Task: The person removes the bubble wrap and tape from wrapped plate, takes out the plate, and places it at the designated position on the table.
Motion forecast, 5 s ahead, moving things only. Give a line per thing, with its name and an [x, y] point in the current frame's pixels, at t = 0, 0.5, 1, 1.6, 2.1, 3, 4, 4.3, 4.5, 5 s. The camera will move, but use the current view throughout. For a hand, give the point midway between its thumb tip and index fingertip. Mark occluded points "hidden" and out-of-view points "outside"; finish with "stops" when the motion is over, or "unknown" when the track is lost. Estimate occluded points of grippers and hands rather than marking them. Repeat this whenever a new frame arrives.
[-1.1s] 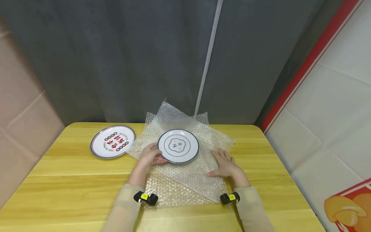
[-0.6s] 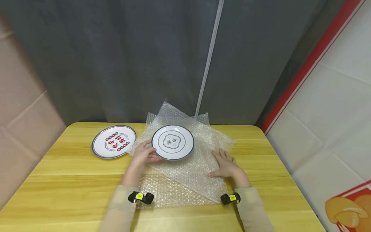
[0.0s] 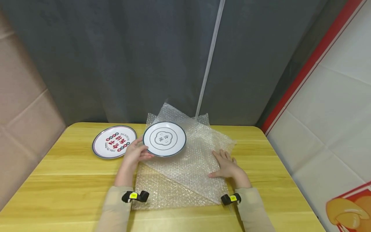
white plate with blue rim and flower outline: [164, 139] [157, 137] [148, 137] [138, 135] [130, 134] [117, 134] [112, 138] stops
left hand: [143, 143] [135, 143] [126, 144] [116, 144] [107, 145] [96, 147] [93, 150] stops

